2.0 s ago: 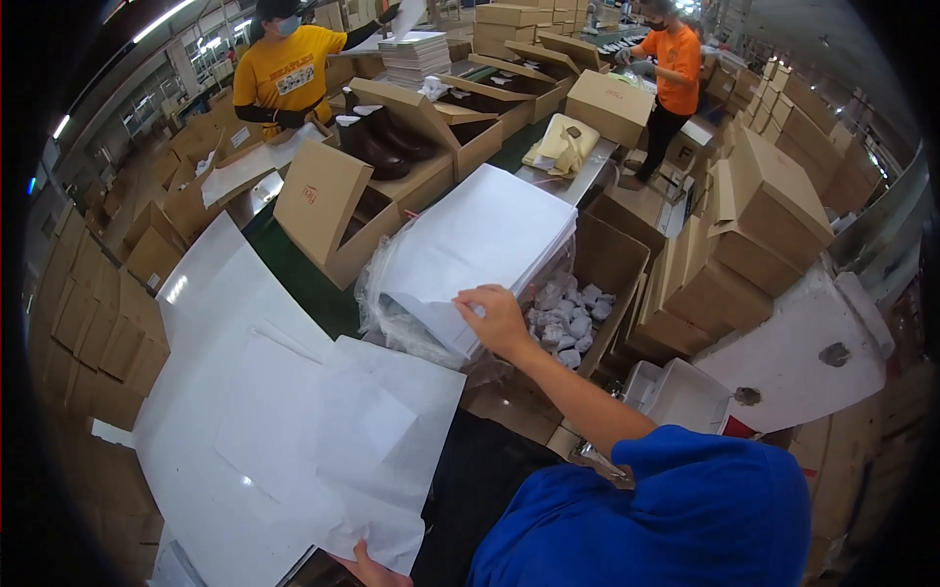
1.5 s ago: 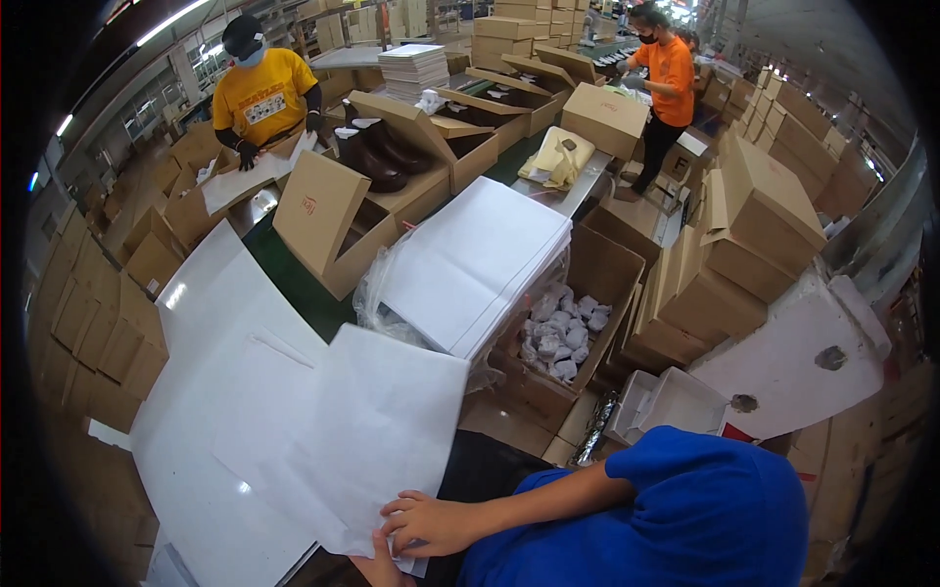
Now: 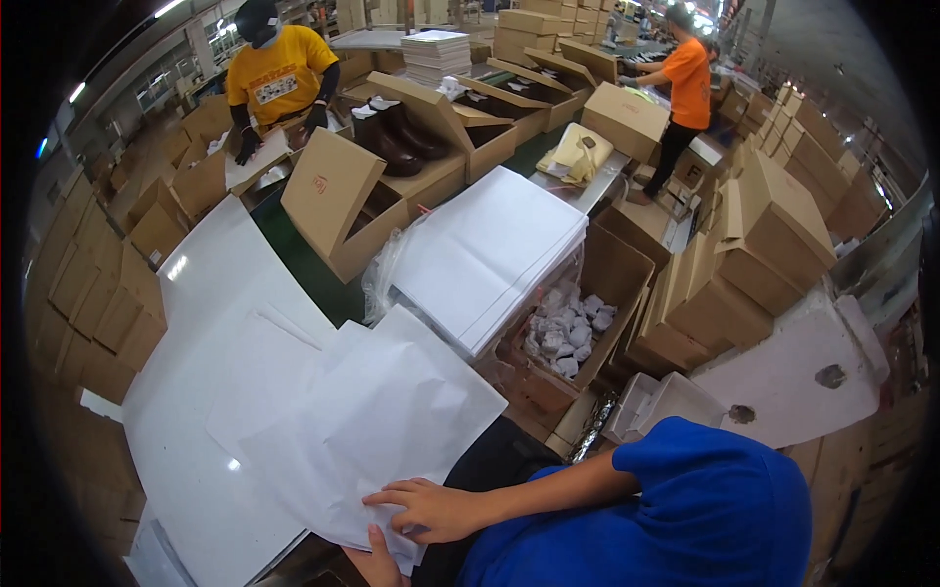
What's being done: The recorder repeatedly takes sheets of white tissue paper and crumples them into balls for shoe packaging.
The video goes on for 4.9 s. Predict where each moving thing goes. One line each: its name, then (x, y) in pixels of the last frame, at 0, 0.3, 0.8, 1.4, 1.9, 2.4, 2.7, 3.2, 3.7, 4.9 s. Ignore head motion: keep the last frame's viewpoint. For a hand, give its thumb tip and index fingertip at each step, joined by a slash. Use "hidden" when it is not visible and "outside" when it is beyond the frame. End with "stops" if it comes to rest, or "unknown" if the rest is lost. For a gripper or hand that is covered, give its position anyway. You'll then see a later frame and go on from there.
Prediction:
white tissue paper sheet: (374, 433) (374, 441) (322, 489) (380, 485) (348, 506) (339, 469) (359, 445) (328, 470) (323, 454) (332, 370)
left hand: (368, 526)/(344, 513) (362, 533)/(349, 522) (354, 538)/(347, 518) (381, 523)/(356, 510) (366, 541)/(321, 514) (341, 499)/(328, 482) (366, 502)/(348, 483) (337, 516)/(327, 489) (339, 509)/(338, 477) (318, 469)/(298, 456)
right hand: (411, 539)/(400, 532) (402, 513)/(342, 487) (364, 512)/(337, 503) (381, 499)/(362, 474) (377, 519)/(348, 500) (384, 509)/(341, 462) (386, 494)/(361, 468) (376, 498)/(349, 449) (380, 521)/(346, 478) (365, 399)/(348, 381)

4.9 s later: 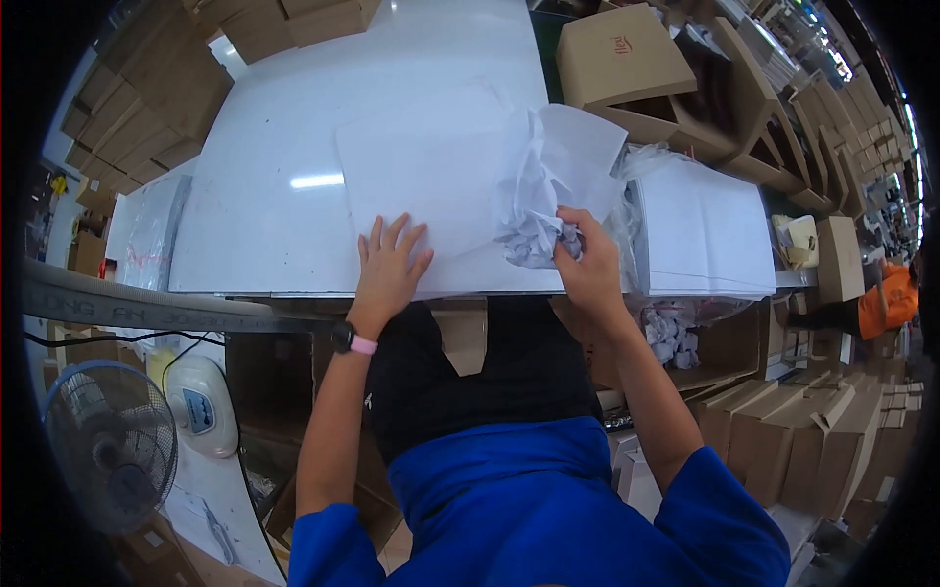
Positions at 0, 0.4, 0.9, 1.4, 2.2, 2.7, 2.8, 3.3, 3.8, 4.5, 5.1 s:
white tissue paper sheet: (555, 191) (478, 150) (429, 149) (429, 137) (429, 166) (430, 165) (430, 166) (432, 160) hidden hidden hidden
white tissue paper sheet: (426, 176) (426, 176) (411, 196) (431, 181) (430, 180) (424, 184) (421, 184) (429, 169) (422, 165) (430, 140) (475, 125)
left hand: (428, 252)/(419, 225) (409, 212)/(411, 192) (425, 233)/(421, 226) (443, 207)/(431, 181) (451, 222)/(447, 187) (447, 228)/(447, 198) (443, 220)/(445, 192) (444, 200)/(440, 174) (434, 178)/(430, 165) (428, 150)/(426, 142) (411, 152)/(404, 125)
right hand: (557, 241)/(560, 213) (492, 189)/(482, 167) (455, 206)/(440, 183) (459, 206)/(441, 182) (456, 216)/(460, 203) (458, 205)/(448, 187) (461, 214)/(449, 189) (452, 188)/(455, 185) (445, 173)/(440, 170) (438, 148)/(439, 145) (415, 139)/(423, 129)

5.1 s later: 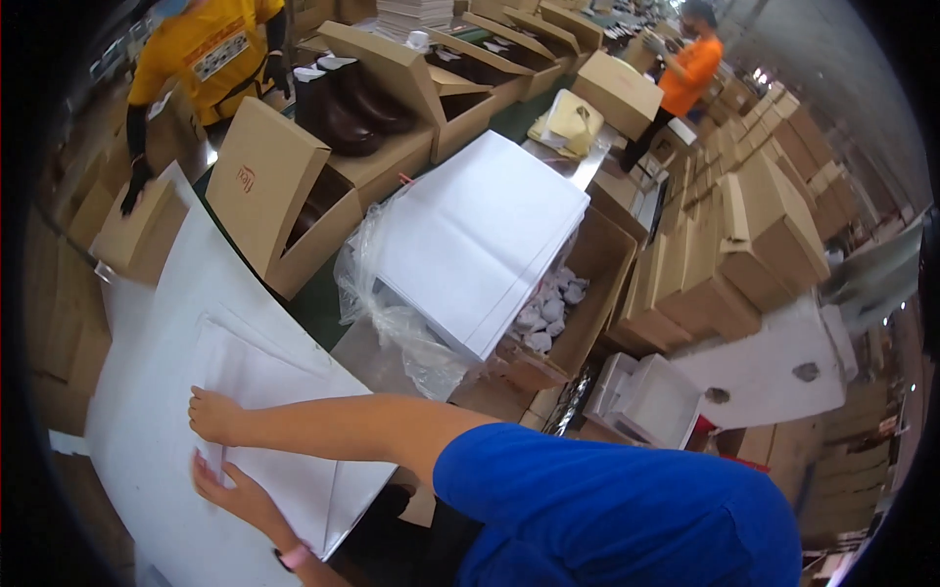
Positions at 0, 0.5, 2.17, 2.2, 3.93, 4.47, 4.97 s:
white tissue paper sheet: (214, 404) (316, 551) (416, 547) (418, 548) (378, 583) (383, 577) (417, 585)
left hand: (214, 487)/(188, 475) (327, 541)/(326, 513) (456, 576)/(439, 548) (457, 576)/(444, 549) outside outside outside/(386, 572)
right hand: (205, 455)/(198, 442) (352, 562)/(328, 529) (366, 545)/(344, 512) (363, 536)/(345, 518) (403, 578)/(385, 560) (408, 578)/(374, 551) (446, 576)/(401, 560)

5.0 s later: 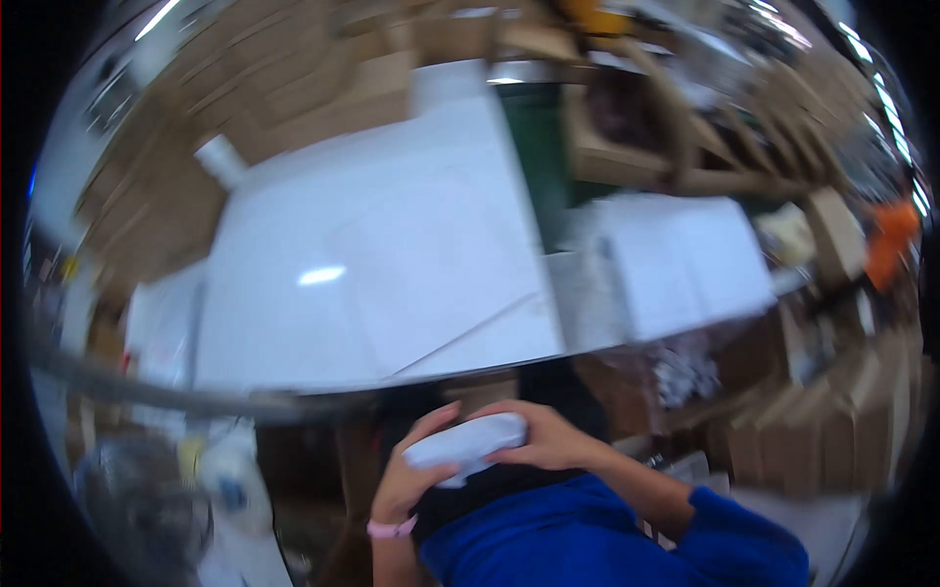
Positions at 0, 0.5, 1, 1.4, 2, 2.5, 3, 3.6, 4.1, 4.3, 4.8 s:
white tissue paper sheet: (464, 443) (483, 425) (457, 423) (462, 429) (445, 425) (442, 475) (463, 487) (460, 462) (476, 435) (615, 206) (726, 140)
left hand: (465, 469)/(454, 415) (474, 439)/(457, 417) (443, 437)/(416, 413) (455, 455)/(409, 419) (469, 459)/(381, 429) (460, 491)/(392, 439) (497, 502)/(442, 453) (481, 476)/(453, 422) (476, 460)/(447, 398) (489, 439)/(475, 406) (500, 472)/(497, 451)
right hand: (492, 458)/(479, 417) (492, 434)/(479, 405) (455, 441)/(445, 402) (439, 452)/(443, 410) (409, 476)/(395, 428) (444, 462)/(422, 447) (469, 425)/(440, 450) (474, 483)/(455, 437) (500, 454)/(476, 399) (663, 261)/(637, 208) (563, 333)/(562, 318)

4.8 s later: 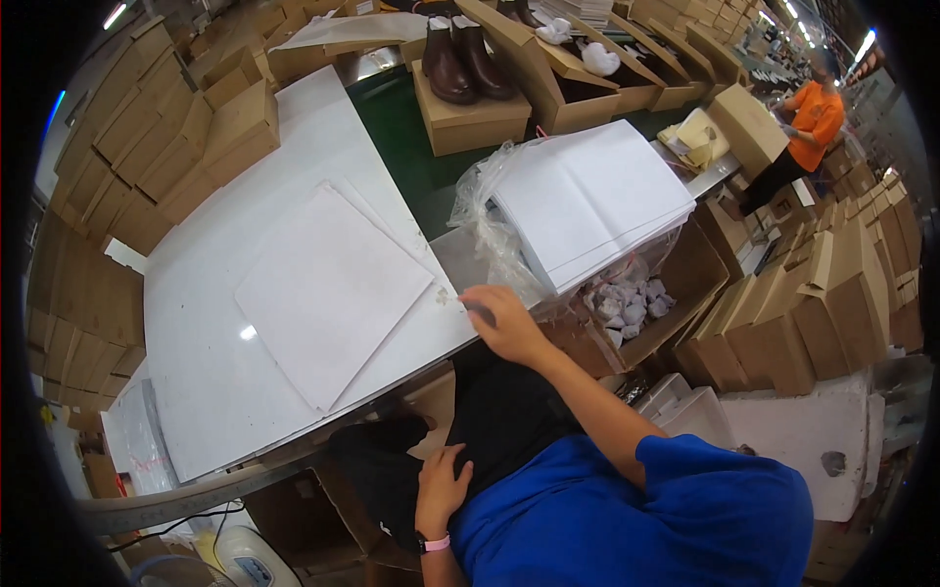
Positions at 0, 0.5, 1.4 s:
left hand: (469, 463)/(459, 443) (475, 453)/(463, 431) (414, 331)/(433, 318)
right hand: (475, 309)/(469, 294) (466, 315)/(460, 297) (504, 166)/(498, 162)

